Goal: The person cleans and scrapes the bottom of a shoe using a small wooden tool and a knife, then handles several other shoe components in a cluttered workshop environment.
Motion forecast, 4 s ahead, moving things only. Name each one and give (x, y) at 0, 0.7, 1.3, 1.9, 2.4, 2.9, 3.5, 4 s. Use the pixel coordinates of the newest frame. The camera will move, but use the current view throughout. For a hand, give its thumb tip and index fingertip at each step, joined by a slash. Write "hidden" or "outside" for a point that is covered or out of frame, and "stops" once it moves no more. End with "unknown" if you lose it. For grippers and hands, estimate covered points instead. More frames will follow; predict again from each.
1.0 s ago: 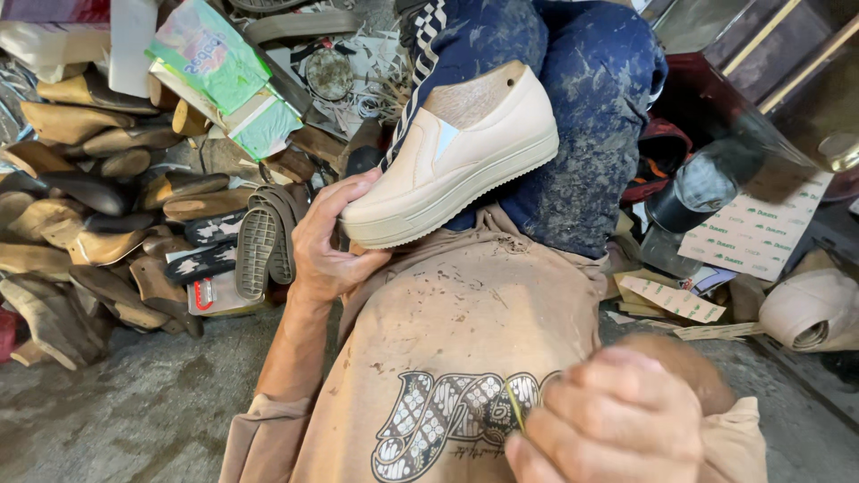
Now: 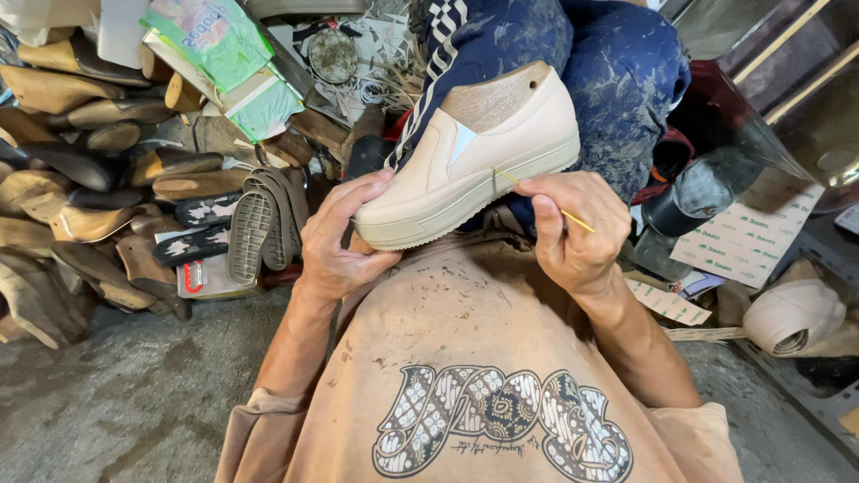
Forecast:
thin yellow wooden stick tool: (545, 197) (592, 187) (600, 253) (574, 256) (587, 189) (636, 160) (615, 171) (639, 148)
right hand: (542, 208)/(522, 195) (581, 195)/(565, 180) (589, 278)/(571, 245) (560, 287)/(542, 256) (579, 199)/(555, 181) (641, 163)/(605, 158) (626, 169)/(589, 167) (652, 147)/(608, 152)

